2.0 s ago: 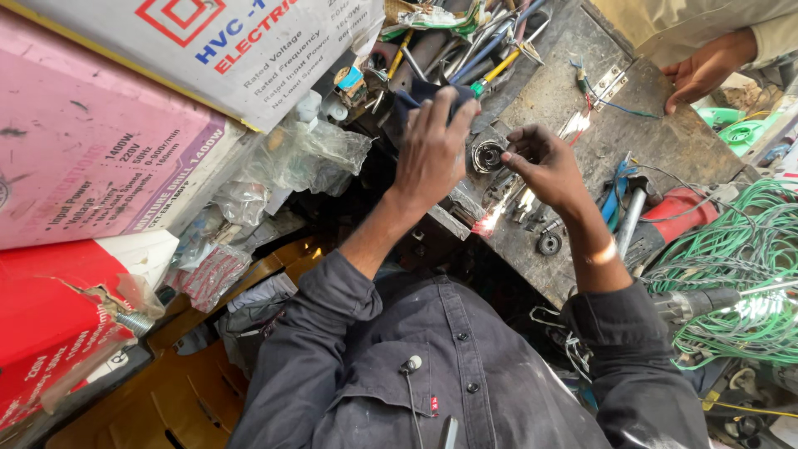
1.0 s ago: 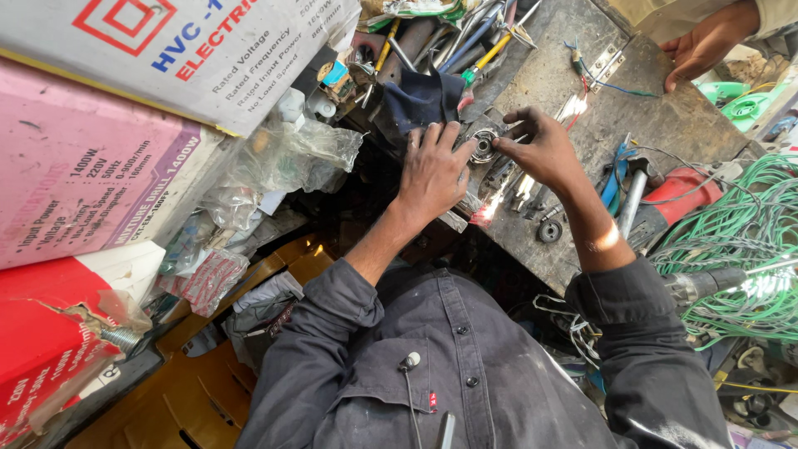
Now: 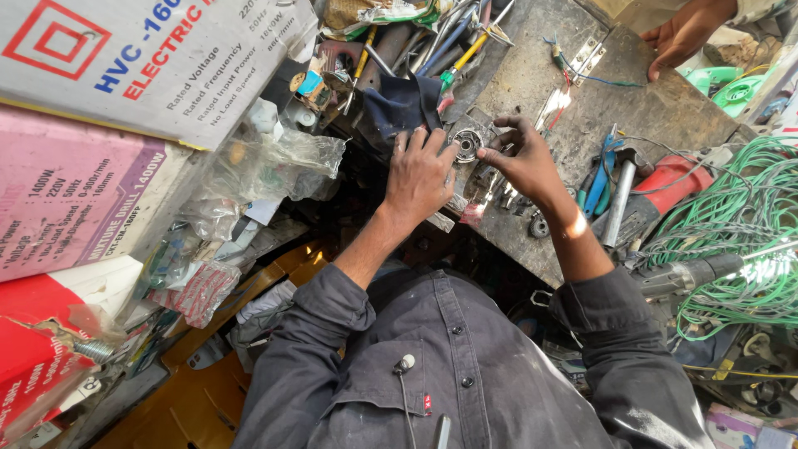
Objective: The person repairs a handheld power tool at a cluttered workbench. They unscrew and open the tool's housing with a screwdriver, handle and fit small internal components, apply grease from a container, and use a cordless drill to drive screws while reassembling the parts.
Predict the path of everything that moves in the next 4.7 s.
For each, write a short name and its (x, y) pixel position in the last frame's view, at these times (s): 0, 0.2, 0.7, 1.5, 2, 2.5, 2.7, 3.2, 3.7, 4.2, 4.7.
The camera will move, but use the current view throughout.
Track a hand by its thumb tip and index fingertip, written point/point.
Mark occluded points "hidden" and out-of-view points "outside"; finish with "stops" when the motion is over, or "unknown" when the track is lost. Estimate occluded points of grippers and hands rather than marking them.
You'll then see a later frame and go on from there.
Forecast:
dark blue cloth rag: (401, 104) (401, 104) (407, 99) (413, 71) (404, 76) stops
left hand: (451, 168)/(455, 144) (448, 169)/(456, 145) (422, 117)/(421, 97) (408, 104)/(404, 51) (469, 164)/(464, 122) (469, 162)/(459, 136) (470, 163)/(458, 138) (466, 164)/(458, 140) stops
right hand: (481, 154)/(498, 124) (504, 149)/(518, 123) (475, 108)/(487, 83) (528, 106)/(533, 95) (515, 112)/(521, 111) (482, 140)/(482, 135) (478, 144)/(479, 137) (473, 147)/(474, 140) (471, 147)/(480, 142) (475, 148)/(477, 138) (472, 144)/(485, 141)

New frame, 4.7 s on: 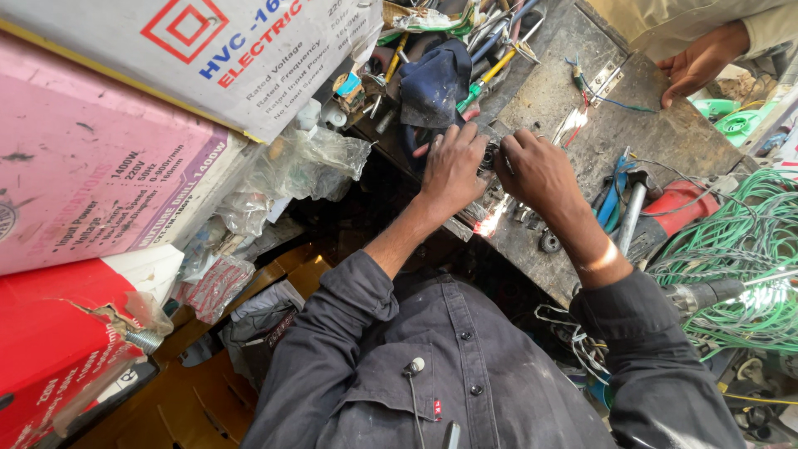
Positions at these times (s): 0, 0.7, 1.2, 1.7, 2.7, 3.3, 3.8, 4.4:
right hand: (496, 156)/(509, 154) (547, 123)/(554, 119) (537, 128)/(541, 127) (525, 146)/(525, 144) (490, 174)/(493, 163) stops

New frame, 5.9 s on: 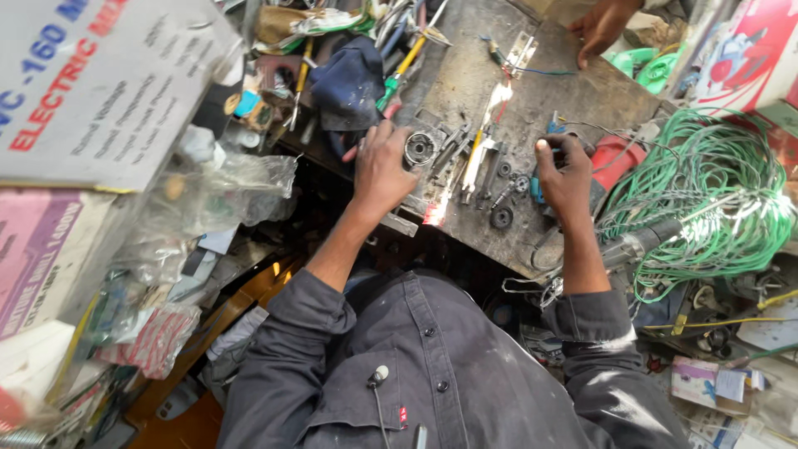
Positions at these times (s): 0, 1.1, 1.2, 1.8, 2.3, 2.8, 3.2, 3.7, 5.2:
left hand: (419, 166)/(413, 132) (423, 166)/(408, 129) (424, 166)/(407, 132) (422, 164)/(404, 140) (422, 164)/(404, 140) (421, 165)/(404, 141) (411, 163)/(403, 141) (417, 165)/(403, 140) (369, 98)/(349, 63)
right hand: (536, 145)/(541, 142) (477, 117)/(481, 110) (463, 112)/(471, 108) (435, 125)/(438, 118) (423, 140)/(417, 129) (417, 150)/(412, 138) (418, 152)/(412, 140) (414, 146)/(409, 137) (599, 182)/(609, 173)

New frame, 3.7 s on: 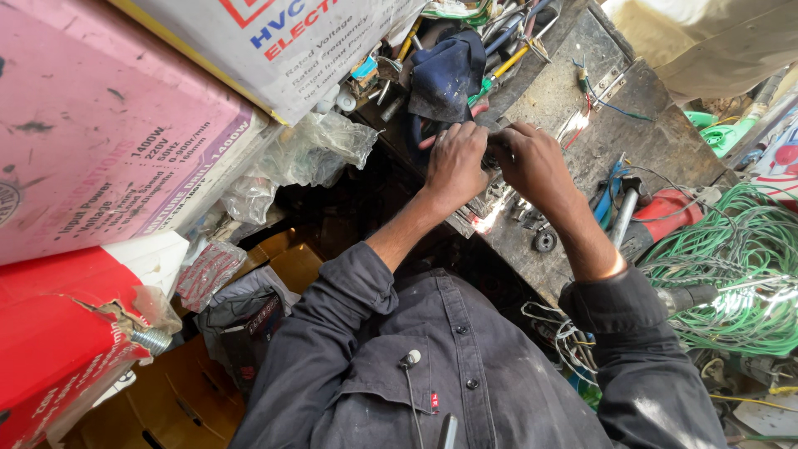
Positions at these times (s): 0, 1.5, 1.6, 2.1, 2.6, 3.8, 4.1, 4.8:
dark blue cloth rag: (446, 77) (455, 68) (456, 75) (438, 81) (460, 58) (453, 67) stops
metal gear housing with bearing: (491, 152) (516, 155) (516, 155) (516, 155) (516, 155) (501, 154) stops
grey-black cordless drill: (676, 299) (676, 299) (676, 299) (676, 299) (676, 299) (734, 319) (700, 288) (667, 242)
left hand: (485, 170)/(481, 142) (468, 93)/(463, 54) (464, 76)/(459, 68) (467, 63)/(472, 61) (497, 129)/(502, 81) (496, 178)/(515, 140) stops
right hand: (494, 151)/(491, 141) (661, 232)/(673, 226) (630, 191)/(635, 180) (465, 95)/(462, 66) (645, 327)/(693, 323) (682, 352)/(691, 320) (662, 329)/(660, 287) (668, 287)/(646, 254)

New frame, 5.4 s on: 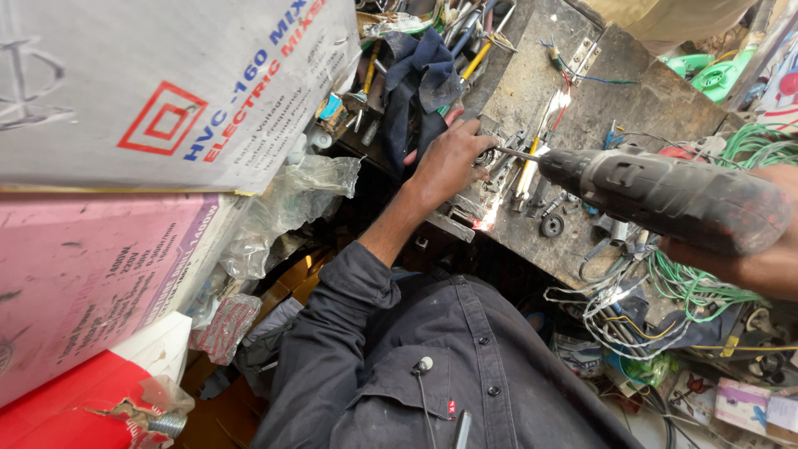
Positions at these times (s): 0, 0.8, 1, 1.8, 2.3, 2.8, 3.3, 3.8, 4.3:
grey-black cordless drill: (667, 197) (652, 122) (651, 122) (648, 139) (657, 181) (651, 181) (639, 178) (639, 177) (617, 175)
right hand: (663, 247)/(645, 202) (657, 186)/(616, 132) (656, 187)/(615, 132) (663, 202)/(626, 149) (668, 240)/(638, 192) (660, 240)/(641, 193) (661, 238)/(632, 190) (661, 236)/(638, 192) (634, 228)/(596, 155)

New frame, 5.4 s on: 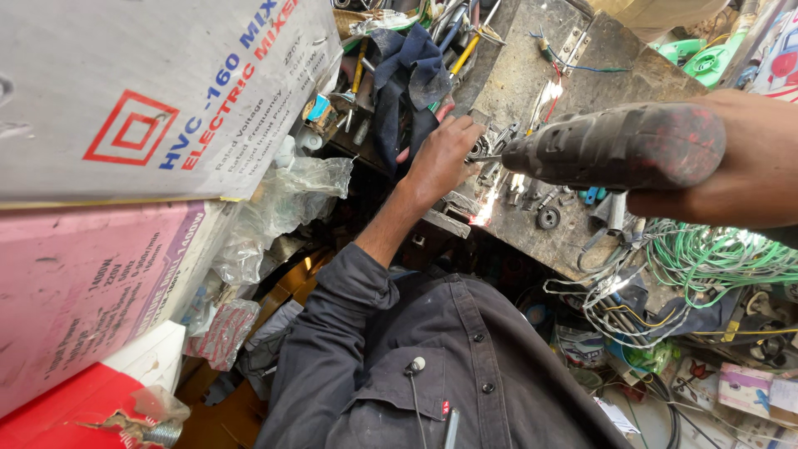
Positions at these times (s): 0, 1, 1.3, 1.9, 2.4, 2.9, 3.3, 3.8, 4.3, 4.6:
metal gear housing with bearing: (479, 148) (476, 148) (476, 148) (476, 148) (476, 147) (479, 147) (479, 147) (480, 130) stops
grey-black cordless drill: (617, 147) (634, 143) (631, 136) (602, 110) (596, 112) (611, 115) (721, 205) (710, 286) (621, 280) (613, 274)
left hand: (477, 170)/(484, 127) (481, 171)/(471, 133) (480, 170)/(472, 133) (480, 172)/(477, 131) (480, 171)/(478, 131) (480, 171)/(474, 136) (479, 166)/(477, 132) (510, 139)/(477, 113) (463, 96)/(476, 102) (464, 92)/(486, 106)
right hand: (636, 215)/(596, 156) (653, 203)/(619, 153) (641, 197)/(610, 143) (617, 176)/(583, 113) (617, 171)/(590, 120) (637, 186)/(600, 132) (700, 262)/(696, 225) (667, 317)/(676, 276) (591, 303)/(597, 279) (586, 299)/(591, 277)

